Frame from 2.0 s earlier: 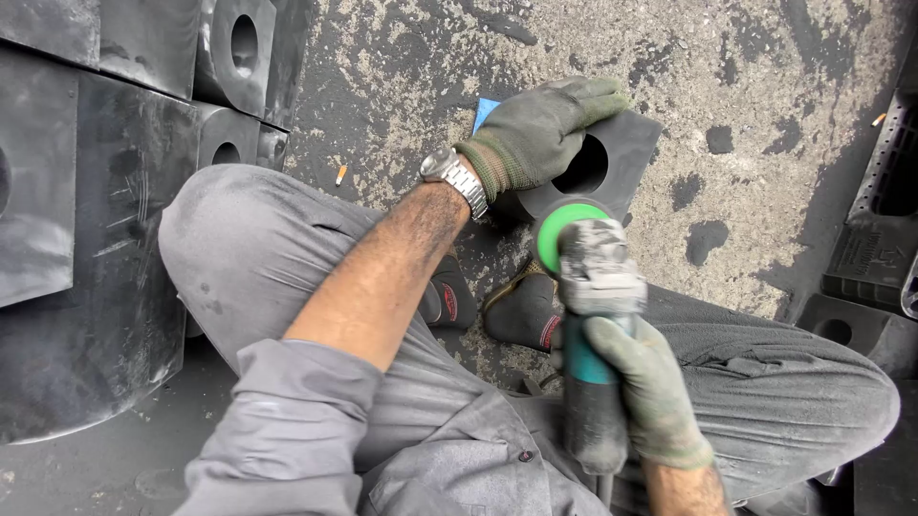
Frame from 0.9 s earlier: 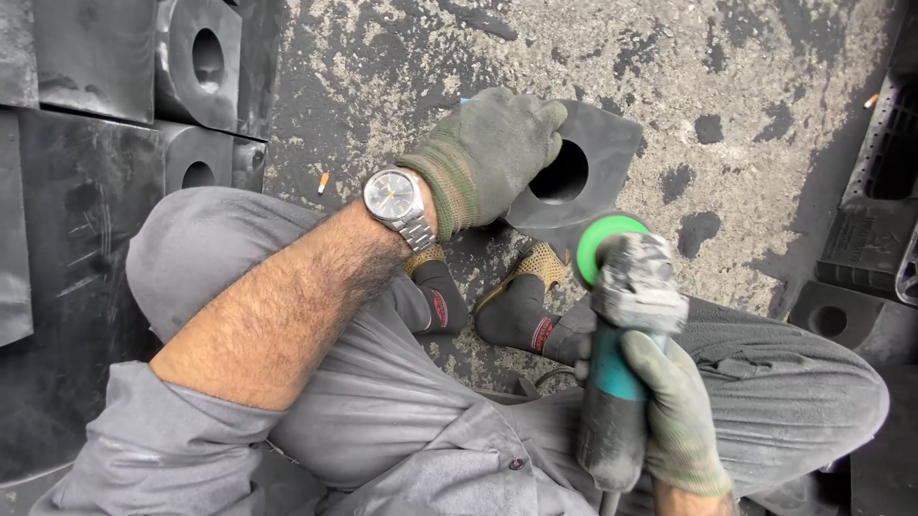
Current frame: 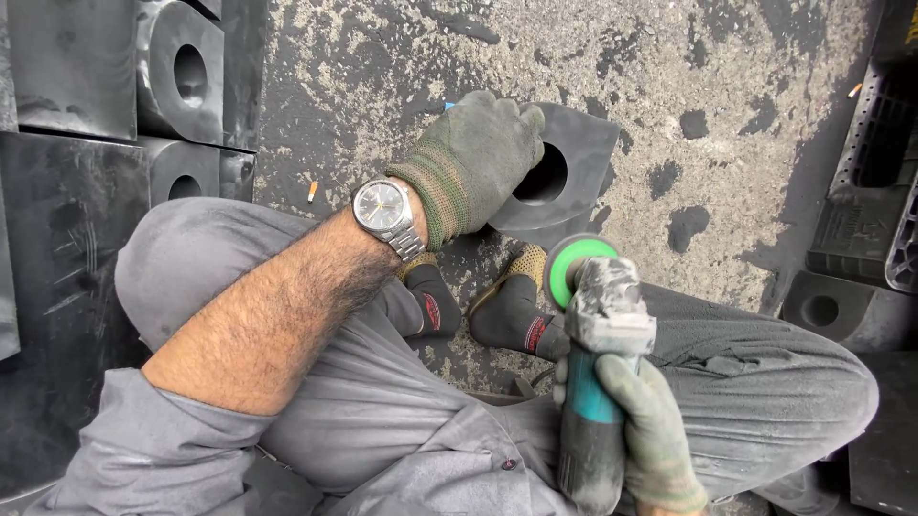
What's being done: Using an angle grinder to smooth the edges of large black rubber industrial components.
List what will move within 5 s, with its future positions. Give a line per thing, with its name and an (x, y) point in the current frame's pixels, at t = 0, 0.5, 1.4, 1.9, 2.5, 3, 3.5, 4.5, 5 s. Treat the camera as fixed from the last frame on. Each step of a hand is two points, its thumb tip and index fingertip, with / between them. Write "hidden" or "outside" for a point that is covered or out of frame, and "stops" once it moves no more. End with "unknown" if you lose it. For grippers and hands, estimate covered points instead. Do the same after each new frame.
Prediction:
teal angle grinder with green disc: (600, 365) (588, 372) (604, 345) (584, 343) (614, 334) (613, 346) (624, 323) (613, 302) (616, 339)
black D-shaped rubber block with hole: (538, 172) (533, 179) (531, 176) (534, 176) (530, 174) (524, 174) (520, 176) (522, 173) (532, 179)
left hand: (484, 185)/(504, 134) (492, 180)/(506, 135) (507, 174)/(515, 138) (514, 157)/(520, 139) (507, 157)/(515, 139) (502, 159)/(510, 144) (530, 139)/(523, 120) (497, 136)/(523, 104) (525, 130)/(528, 105)
right hand: (611, 360)/(575, 343) (592, 368)/(564, 352) (610, 332)/(583, 319) (581, 335)/(561, 330) (621, 321)/(592, 309) (623, 335)/(592, 325) (636, 309)/(604, 296) (625, 294)/(586, 297) (627, 328)/(594, 324)

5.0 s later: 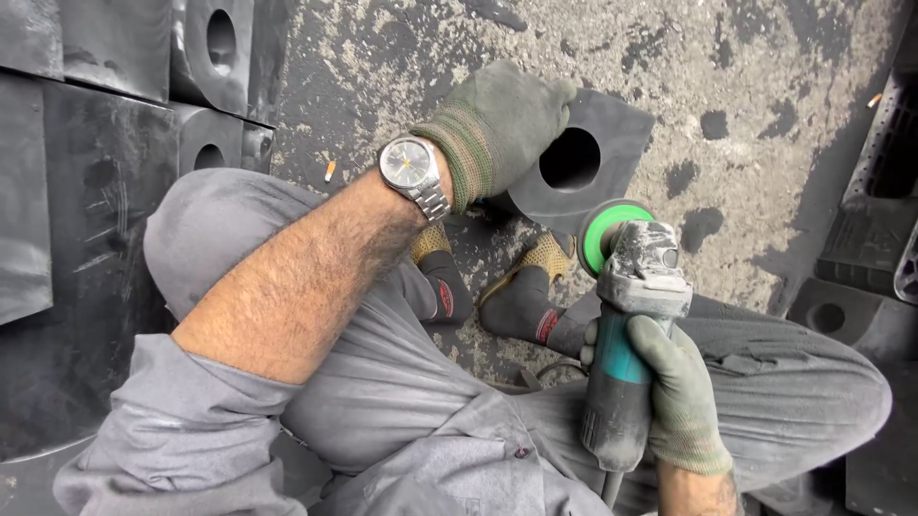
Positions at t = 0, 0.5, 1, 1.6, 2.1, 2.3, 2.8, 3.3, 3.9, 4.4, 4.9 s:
teal angle grinder with green disc: (630, 333) (663, 348) (620, 321) (615, 327) (608, 326) (592, 318) (598, 331) (607, 338) (589, 325) (585, 317) (580, 303)
left hand: (551, 118)/(556, 94) (543, 122)/(524, 127) (621, 386)/(583, 334) (619, 378)/(584, 331) (614, 390)/(579, 354) (599, 377)/(581, 338) (605, 376)/(587, 336) (610, 392)/(581, 356) (598, 383)/(582, 340) (596, 374)/(571, 341) (592, 353)/(572, 319)
right hand: (642, 322)/(607, 318) (686, 348)/(646, 319) (646, 314)/(602, 300) (640, 317)/(595, 306) (631, 319)/(591, 308) (603, 315)/(572, 306) (618, 321)/(584, 308) (624, 334)/(596, 313) (599, 326)/(573, 313) (595, 314)/(574, 301) (592, 300)/(567, 287)

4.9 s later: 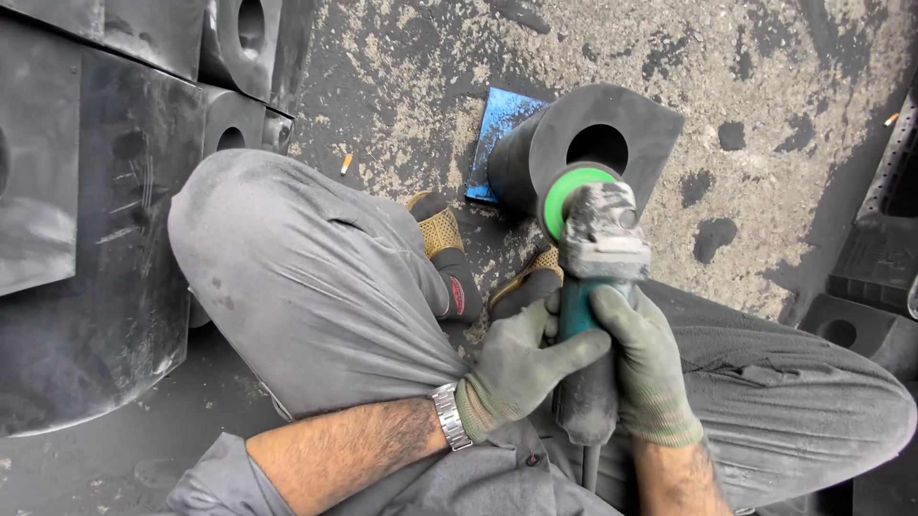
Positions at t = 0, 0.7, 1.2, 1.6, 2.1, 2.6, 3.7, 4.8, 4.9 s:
teal angle grinder with green disc: (592, 297) (646, 356) (636, 330) (627, 316) (609, 331) (620, 328) (725, 335) (729, 353) (725, 359)
black D-shaped rubber block with hole: (587, 153) (587, 153) (587, 153) (587, 153) (587, 153) (587, 153) (596, 167) (604, 178) (586, 179)
left hand: (605, 347)/(583, 313) (648, 409)/(626, 373) (638, 372)/(616, 340) (629, 359)/(602, 332) (615, 382)/(594, 348) (625, 377)/(601, 350) (652, 233)/(675, 158) (604, 114)/(544, 139) (547, 101)/(511, 140)
right hand: (605, 293)/(578, 281) (668, 347)/(627, 337) (656, 321)/(613, 318) (647, 304)/(610, 300) (615, 326)/(585, 323) (634, 322)/(596, 323) (774, 343)/(714, 304) (772, 354)/(715, 318) (766, 362)/(712, 325)

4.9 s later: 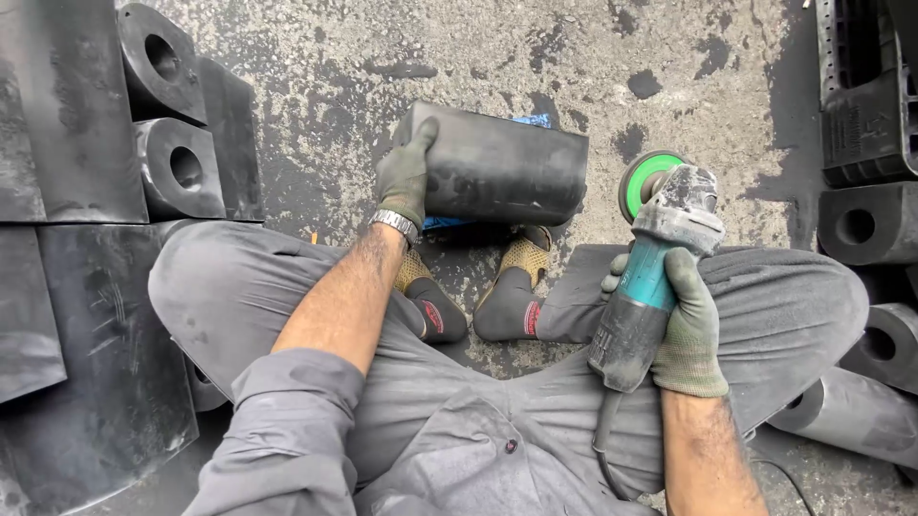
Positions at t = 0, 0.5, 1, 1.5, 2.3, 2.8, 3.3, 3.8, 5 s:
teal angle grinder with green disc: (656, 268) (616, 261) (430, 216) (380, 208) (437, 199) (459, 205) (514, 197) (578, 198) (669, 231)
black D-shaped rubber block with hole: (495, 166) (475, 186) (476, 180) (476, 180) (476, 180) (476, 180) (476, 180) (476, 180) (434, 159)
left hand: (429, 120)/(424, 162) (400, 177)/(411, 200) (407, 215)/(434, 222) (349, 202)/(382, 216) (428, 197)/(430, 198) (439, 192)/(442, 209) (507, 185)/(497, 198) (568, 204)/(568, 183) (454, 199)/(469, 164)
right hand: (684, 255)/(638, 243) (632, 248)/(594, 246) (407, 202)/(403, 203) (354, 192)/(360, 198) (424, 179)/(422, 182) (444, 185)/(441, 190) (510, 169)/(504, 178) (583, 162)/(570, 168) (695, 202)/(657, 202)

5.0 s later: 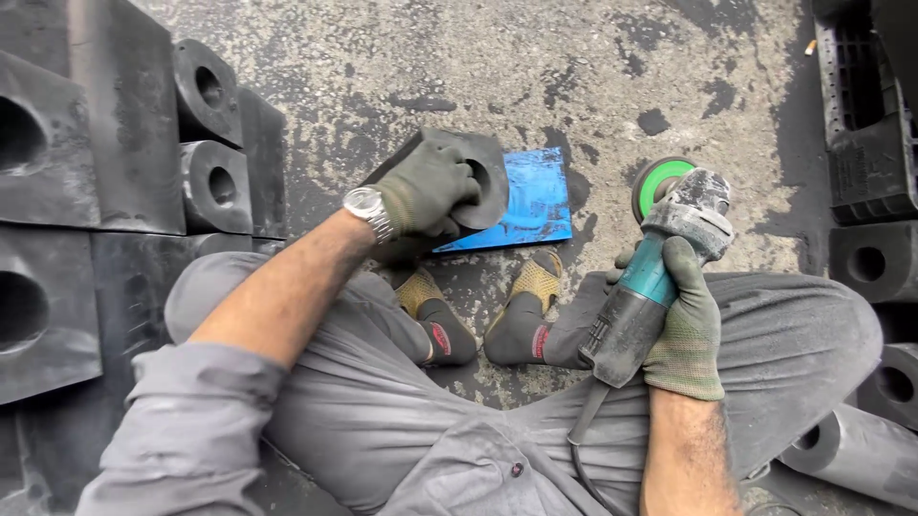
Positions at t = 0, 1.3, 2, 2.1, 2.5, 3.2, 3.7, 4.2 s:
teal angle grinder with green disc: (656, 272) (652, 284) (669, 286) (664, 285) (660, 287) (608, 300) (576, 301) (577, 306)
black D-shaped rubber block with hole: (435, 193) (424, 179) (495, 152) (499, 145) (513, 159) stops
left hand: (451, 232)/(467, 200) (449, 145)/(400, 165) (549, 183)/(520, 172) (574, 155)/(527, 139) (540, 215)/(525, 172) (551, 329)/(574, 299) (554, 333)/(561, 347) (558, 338)/(565, 350)
right hand: (679, 246)/(645, 243) (672, 255)/(642, 252) (689, 258)/(650, 262) (689, 258)/(652, 258) (683, 260)/(653, 260) (622, 281)/(593, 275) (575, 280)/(552, 288) (584, 289)/(564, 293)

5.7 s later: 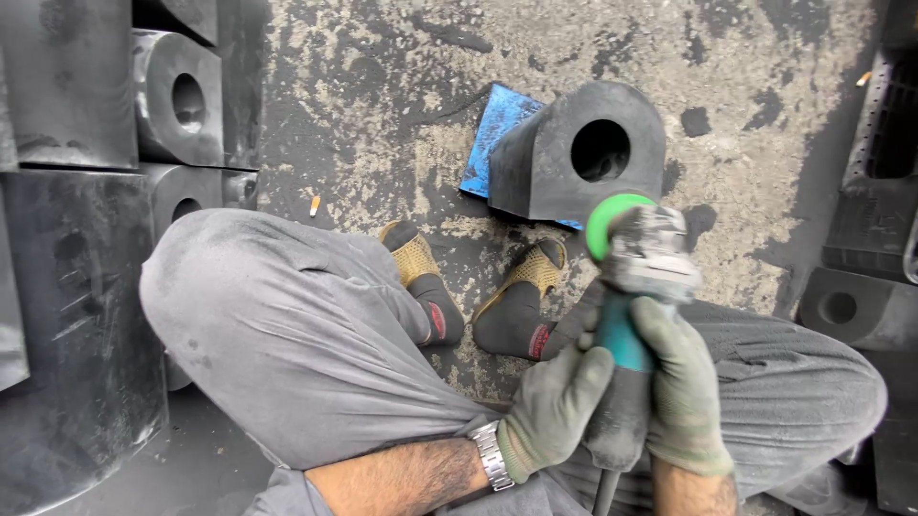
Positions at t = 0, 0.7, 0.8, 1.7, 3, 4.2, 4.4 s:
teal angle grinder with green disc: (633, 324) (594, 302) (601, 297) (619, 315) (605, 337) (667, 382) (626, 382)
left hand: (595, 358)/(595, 363) (572, 350)/(573, 364) (568, 332)/(577, 338) (587, 349)/(582, 366) (580, 375)/(583, 371) (560, 141)/(537, 68) (583, 126)/(603, 58)
right hand: (640, 306)/(607, 297) (603, 284)/(577, 278) (606, 282)/(582, 276) (630, 299)/(597, 298) (618, 328)/(590, 323) (684, 377)/(643, 356) (632, 378)/(599, 366)

